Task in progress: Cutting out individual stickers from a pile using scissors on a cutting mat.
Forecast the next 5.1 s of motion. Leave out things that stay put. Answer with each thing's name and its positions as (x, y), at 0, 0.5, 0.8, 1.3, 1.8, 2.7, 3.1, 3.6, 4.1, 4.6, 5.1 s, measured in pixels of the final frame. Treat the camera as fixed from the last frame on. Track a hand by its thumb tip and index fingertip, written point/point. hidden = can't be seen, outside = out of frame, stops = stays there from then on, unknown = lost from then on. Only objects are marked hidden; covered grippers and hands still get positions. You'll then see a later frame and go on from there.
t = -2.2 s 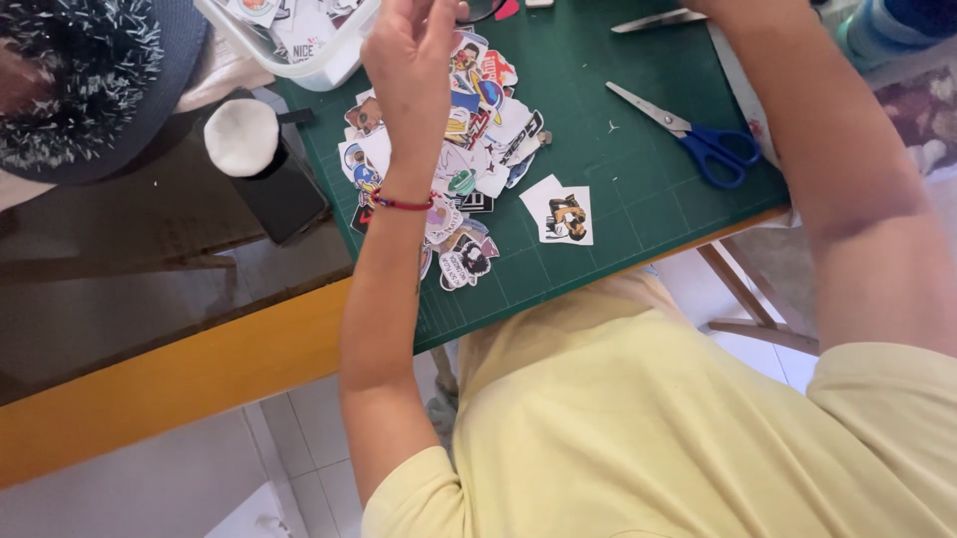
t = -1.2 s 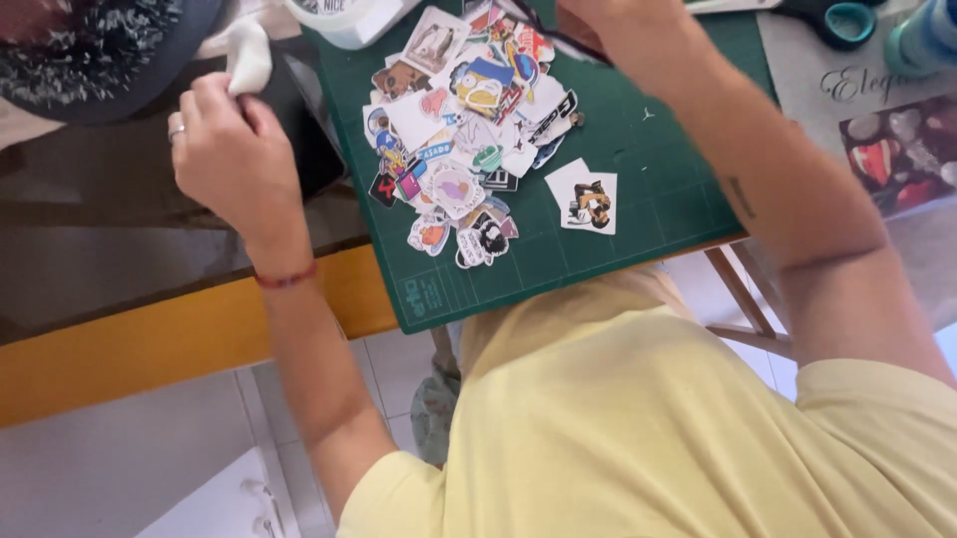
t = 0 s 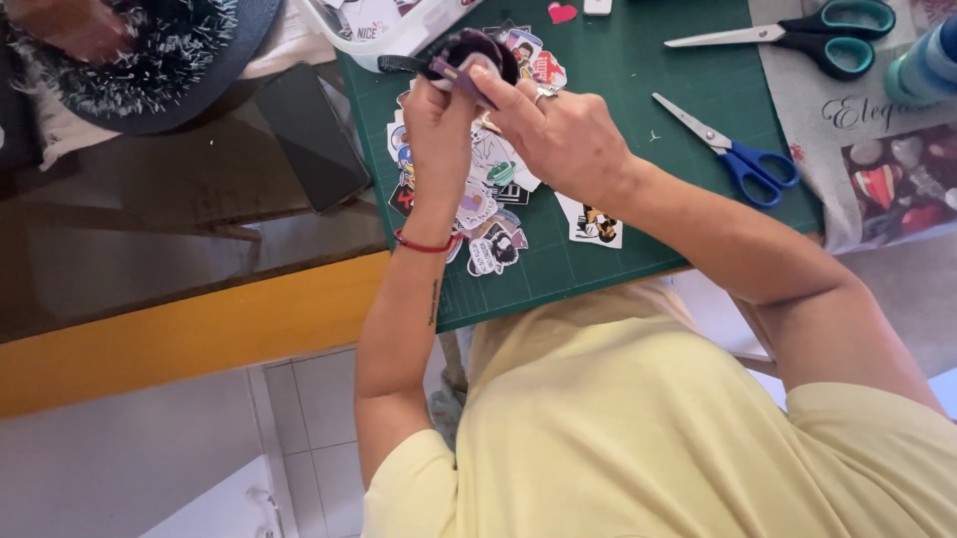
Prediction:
purple-framed eyeglasses: (467, 75) (480, 87) (476, 91) (474, 91) (505, 98) (567, 70) (553, 87) (557, 89) (556, 83) (571, 70) (570, 88)
round white cotton pad: (467, 67) (458, 77) (445, 67) (440, 70) (472, 80) (530, 102) (526, 114) (525, 114) (526, 116) (539, 123) (545, 127)
left hand: (476, 66)/(477, 90) (476, 69)/(467, 89) (459, 58)/(447, 82) (456, 64)/(444, 88) (495, 94)/(499, 103) (550, 124)/(546, 84) (553, 119)/(505, 142) (555, 125)/(547, 127) (549, 135)/(562, 103) (541, 132)/(577, 117) (571, 127)/(542, 147)
right hand: (492, 114)/(481, 70) (510, 110)/(506, 66) (506, 100)/(516, 80) (497, 113)/(507, 82) (498, 136)/(490, 112) (630, 13)/(578, 6) (560, 18)/(564, 31) (564, 20)/(568, 29) (586, 7)/(578, 26) outside (565, 21)/(563, 39)

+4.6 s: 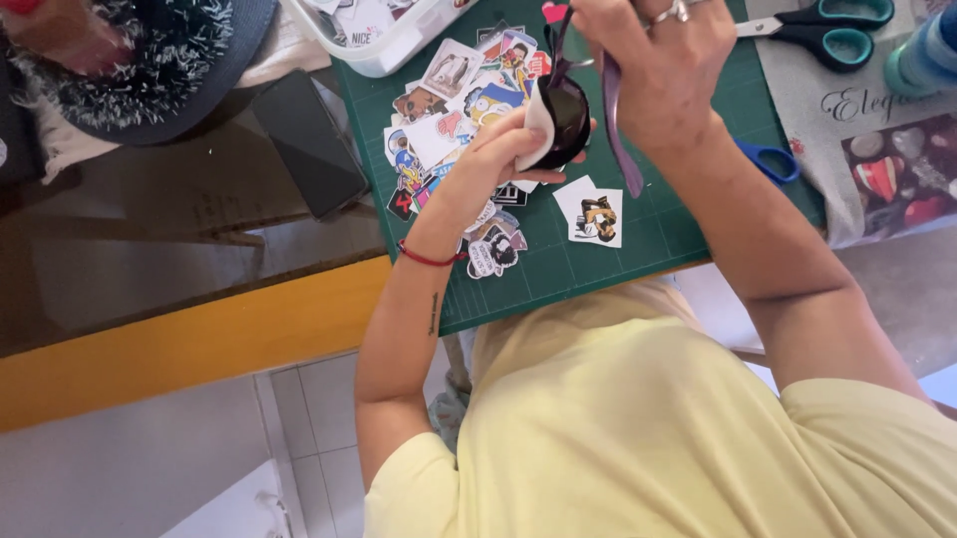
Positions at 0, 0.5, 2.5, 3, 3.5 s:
purple-framed eyeglasses: (568, 72) (567, 90) (530, 69) hidden hidden
round white cotton pad: (537, 126) (543, 129) (263, 106) (338, 124) (321, 147)
left hand: (540, 135)/(575, 119) (570, 129)/(541, 149) (249, 82)/(267, 110) (336, 130)/(314, 117) (339, 145)/(282, 120)
right hand: (577, 1)/outside (560, 24)/(559, 42) (602, 14)/(613, 10) unknown

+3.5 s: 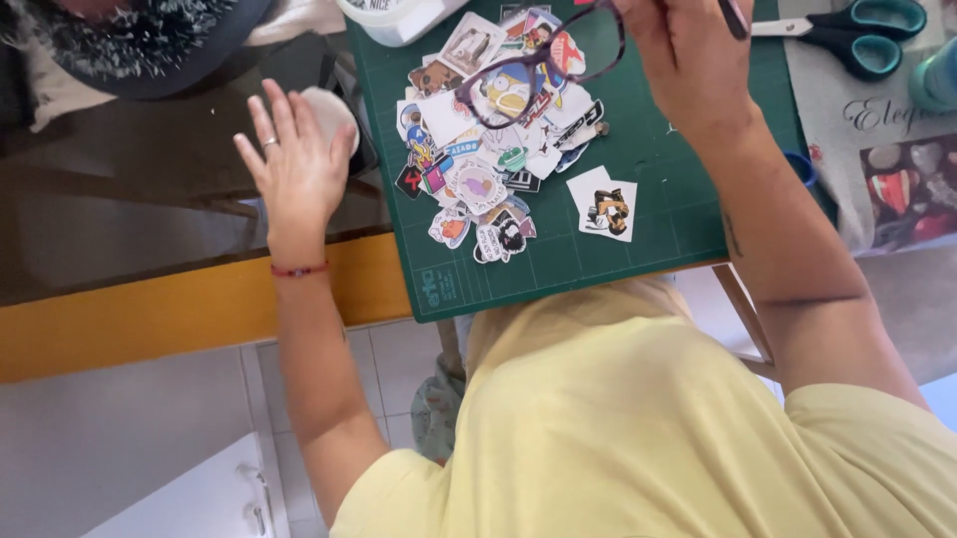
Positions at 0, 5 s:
round white cotton pad: (329, 120) (338, 149)

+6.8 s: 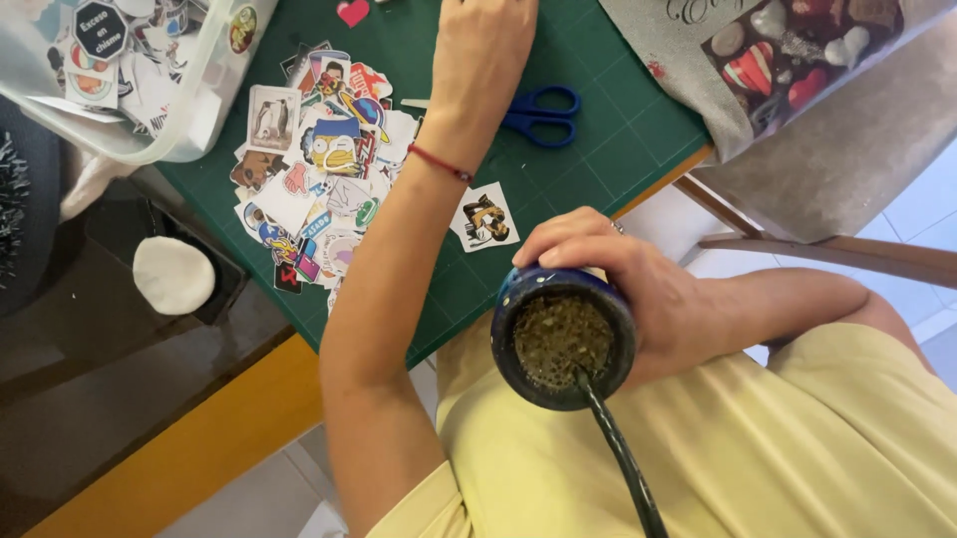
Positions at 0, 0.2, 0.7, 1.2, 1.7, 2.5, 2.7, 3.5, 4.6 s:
blue mate cup with straw: (562, 338) (573, 331) (600, 322) (603, 319) (597, 308) hidden hidden hidden (583, 10)
blue-handled scissors: (508, 112) (508, 112) (508, 112) (508, 112) (508, 112) (508, 112) (508, 112) (524, 96) (502, 60)
white sticker with orange and black figure: (484, 218) (484, 218) (484, 218) (484, 218) (484, 218) (484, 218) (484, 218) (484, 218) (476, 183)
right hand: (581, 399)/(554, 266) (580, 405)/(559, 266) (592, 401)/(577, 261) (600, 396)/(582, 257) (595, 382)/(586, 241) unknown

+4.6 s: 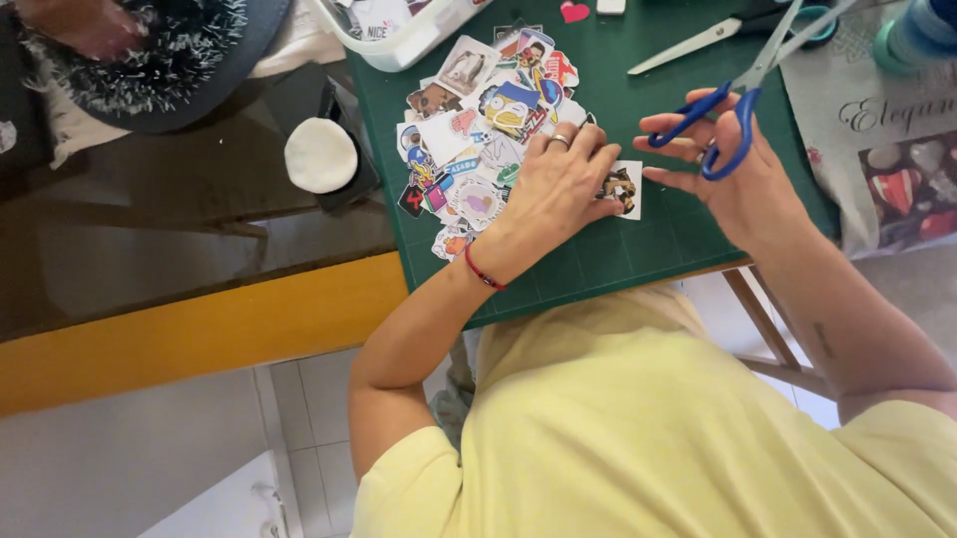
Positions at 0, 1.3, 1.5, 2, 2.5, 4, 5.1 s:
blue-handled scissors: (751, 81) (731, 91) (733, 93) (722, 98) (608, 97) (599, 109) (589, 116)
white sticker with orange and black figure: (621, 190) (621, 192) (621, 193) (615, 181) (521, 74) (529, 68) (537, 76)
left hand: (620, 206)/(607, 158) (617, 202)/(600, 161) (618, 201)/(601, 161) (618, 188)/(607, 154) (525, 78)/(534, 75) (526, 76)/(521, 56) (518, 70)/(513, 46)
right hand: (726, 119)/(691, 103) (714, 113)/(671, 116) (730, 117)/(674, 113) (738, 110)/(674, 96) (581, 152)/(592, 117) (584, 160)/(601, 151) (573, 166)/(588, 152)

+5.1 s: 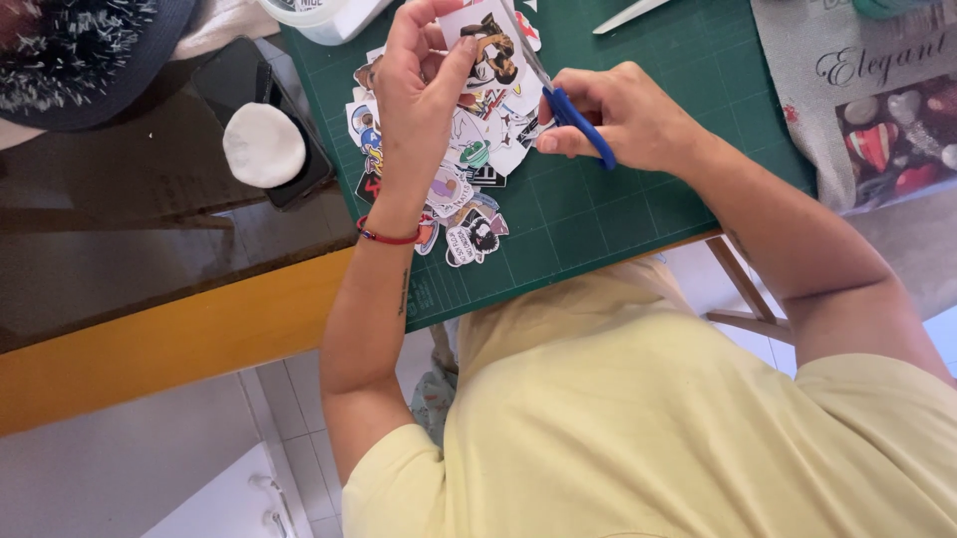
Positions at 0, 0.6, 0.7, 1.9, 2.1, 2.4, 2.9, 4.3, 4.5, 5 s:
white sticker with orange and black figure: (487, 48) (487, 42) (486, 42) (471, 47) (472, 48) (472, 48) (489, 53) (482, 55) (481, 56) (507, 55)
left hand: (467, 41)/(459, 13) (471, 38)/(459, 10) (476, 39)/(459, 14) (458, 36)/(453, 6) (458, 36)/(456, 7) (458, 38)/(455, 4) (476, 43)/(470, 11) (467, 44)/(466, 71) (468, 44)/(465, 74) (492, 58)/(495, 68)
right hand: (537, 145)/(553, 128) (537, 142)/(559, 134) (535, 140)/(557, 134) (542, 148)/(559, 132) (544, 152)/(563, 132) (545, 151)/(566, 135) (542, 142)/(560, 133) (550, 155)/(555, 130) (556, 160)/(566, 132) (556, 151)/(559, 131)

